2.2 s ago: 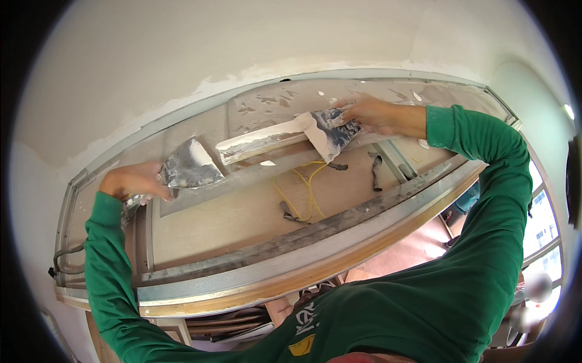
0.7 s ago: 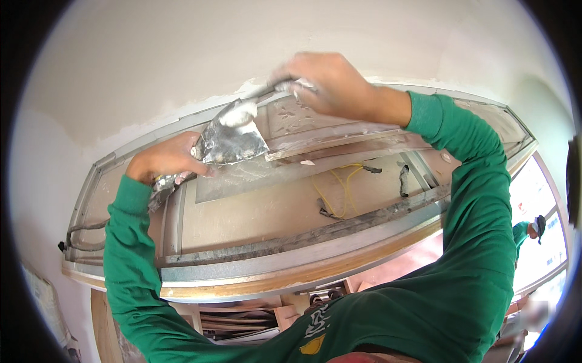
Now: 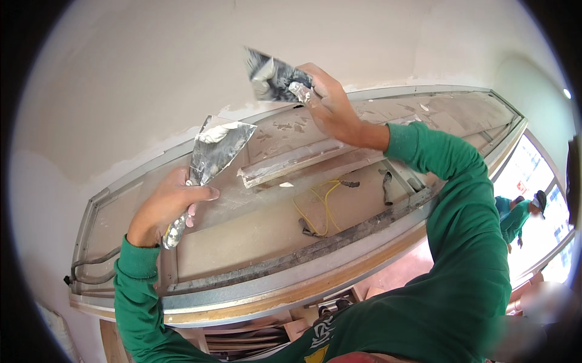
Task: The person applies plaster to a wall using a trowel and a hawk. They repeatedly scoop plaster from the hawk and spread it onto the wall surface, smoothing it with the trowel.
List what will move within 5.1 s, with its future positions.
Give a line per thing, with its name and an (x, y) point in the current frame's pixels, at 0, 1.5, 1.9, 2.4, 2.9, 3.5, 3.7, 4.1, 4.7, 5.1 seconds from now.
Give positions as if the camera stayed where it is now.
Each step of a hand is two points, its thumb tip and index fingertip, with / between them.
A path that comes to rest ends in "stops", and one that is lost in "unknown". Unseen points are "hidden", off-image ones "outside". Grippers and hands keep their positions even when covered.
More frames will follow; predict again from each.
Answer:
putty knife with yellow and grey handle: (209, 162) (185, 185) (197, 206) (197, 205) (196, 205) (204, 180) (211, 174) (199, 153) (191, 145) (180, 137)
dark rectangular steel scraper: (276, 78) (252, 111) (249, 123) (245, 129) (244, 133) (235, 104) (247, 125) (253, 71) (210, 86) (236, 96)
left hand: (217, 195)/(208, 192) (177, 207)/(175, 204) (189, 225)/(179, 227) (189, 224)/(179, 228) (190, 224)/(181, 226) (204, 209)/(200, 199) (214, 203)/(212, 191) (207, 181)/(203, 174) (203, 172)/(199, 167) (193, 164)/(186, 154)
right hand: (301, 92)/(285, 79) (237, 98)/(233, 104) (237, 124)/(239, 126) (233, 131)/(236, 131) (231, 139)/(235, 141) (261, 94)/(247, 91) (283, 122)/(256, 124) (273, 73)/(262, 70) (235, 110)/(223, 95) (247, 92)/(242, 95)

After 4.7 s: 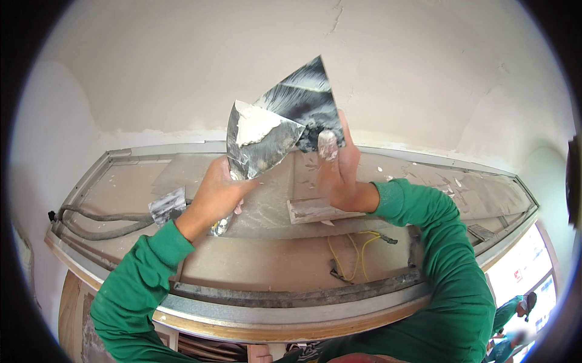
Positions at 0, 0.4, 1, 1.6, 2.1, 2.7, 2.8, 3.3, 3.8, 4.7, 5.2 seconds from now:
putty knife with yellow and grey handle: (253, 150) (247, 137) (245, 139) (235, 120) (251, 148) (246, 154) (248, 153) (248, 156) (241, 135) (417, 171) (398, 125)
dark rectangular steel scraper: (305, 102) (309, 120) (310, 109) (277, 148) (433, 62) (409, 43) (402, 61) (460, 46) (435, 105) (458, 141) (473, 155)
left hand: (255, 181)/(251, 175) (251, 170)/(245, 156) (270, 176)/(253, 158) (247, 173)/(241, 149) (230, 175)/(246, 133) (226, 182)/(237, 137) (225, 183)/(237, 136) (227, 183)/(240, 138) (230, 172)/(229, 132) (412, 210)/(408, 187) (370, 143)/(410, 109)
right hand: (322, 136)/(311, 116) (322, 120)/(314, 121) (324, 106)/(316, 106) (313, 132)/(294, 128) (426, 75)/(425, 60) (414, 63)/(414, 42) (410, 79)/(408, 59) (460, 68)/(465, 47) (441, 121)/(438, 101) (462, 154)/(463, 138) (487, 150)/(479, 143)

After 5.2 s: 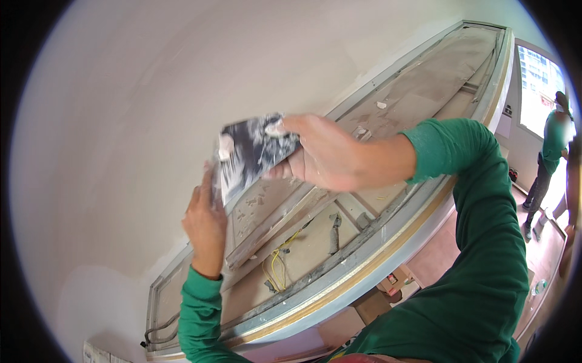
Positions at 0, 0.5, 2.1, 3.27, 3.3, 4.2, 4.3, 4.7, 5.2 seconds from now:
putty knife with yellow and grey handle: (216, 177) (175, 231) (157, 316) outside outside hidden hidden hidden hidden
dark rectangular steel scraper: (255, 152) (273, 8) (117, 183) outside outside hidden hidden hidden hidden
long plaster-stained straightedge: (293, 205) (293, 205) (293, 205) (293, 205) (293, 205) (300, 198) (294, 191) (299, 67) (280, 133)
left hand: (215, 204)/(204, 167) (190, 247)/(167, 231) (165, 322)/(170, 297) outside outside (230, 264)/(216, 256) (221, 261)/(207, 253) (223, 215)/(202, 190) (131, 164)/(101, 124)
right hand: (274, 120)/(258, 127) (294, 19)/(272, 8) (148, 194)/(141, 195) (341, 127)/(336, 124) (348, 123)/(344, 120) (371, 127)/(371, 125) (365, 115)/(364, 116) outside (155, 143)/(122, 122)

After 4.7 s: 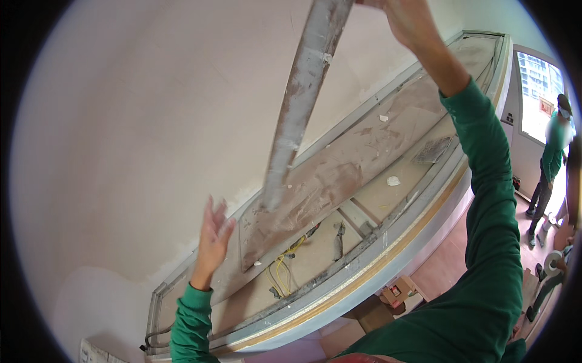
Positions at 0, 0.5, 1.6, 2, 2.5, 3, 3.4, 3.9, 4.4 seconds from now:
long plaster-stained straightedge: (307, 82) (290, 144) (268, 176) (216, 71) (187, 51) (186, 58) (187, 63) (203, 74) (220, 90)
left hand: (232, 221)/(211, 197) (151, 164)/(124, 125) (190, 215)/(189, 207) (140, 156)/(137, 148) (127, 140)/(122, 131) (129, 138)/(126, 131) (133, 138)/(130, 131) (153, 146)/(149, 140) (172, 158)/(169, 149)
right hand: outside (178, 146)/(148, 124) (364, 137)/(355, 127) (322, 26)/(315, 17) outside (290, 0)/outside (290, 5)/outside (292, 21)/(287, 15) (298, 41)/(293, 36)

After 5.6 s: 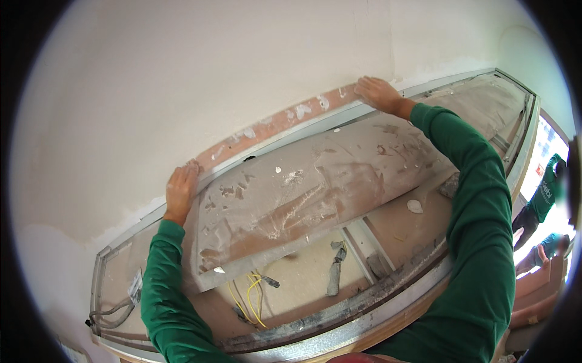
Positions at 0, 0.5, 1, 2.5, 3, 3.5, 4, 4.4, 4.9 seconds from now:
long plaster-stained straightedge: (273, 124) (258, 95) outside (234, 59) (259, 107) (280, 141) (300, 28) outside outside
left hand: (194, 175)/(195, 164) (164, 172)/(164, 163) (65, 99)/(60, 91) (145, 130)/(144, 124) (179, 166)/(178, 157) (199, 192)/(199, 181) (171, 102)/(174, 92) outside outside
right hand: (363, 97)/(359, 90) (373, 65)/(367, 56) outside (347, 33)/(343, 25) (356, 79)/(350, 72) (367, 110)/(363, 104) (413, 24)/(413, 13) outside outside

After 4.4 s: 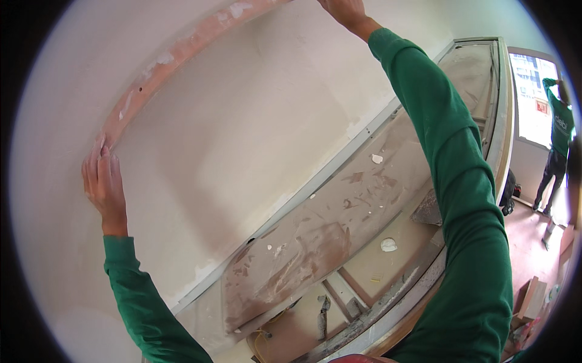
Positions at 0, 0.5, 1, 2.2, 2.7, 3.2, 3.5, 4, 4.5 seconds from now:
long plaster-stained straightedge: (186, 45) (192, 55) (216, 81) (304, 179) (303, 189) (219, 293) outside hidden hidden
left hand: (110, 152)/(106, 145) (119, 148)/(117, 143) (147, 161)/(146, 154) (246, 239)/(246, 229) (224, 253)/(220, 244) outside unknown
right hand: outside outside (312, 30)/(306, 24) (370, 124)/(362, 120) (413, 94)/(402, 91) (310, 166)/(292, 173) (182, 274)/(175, 278) outside outside

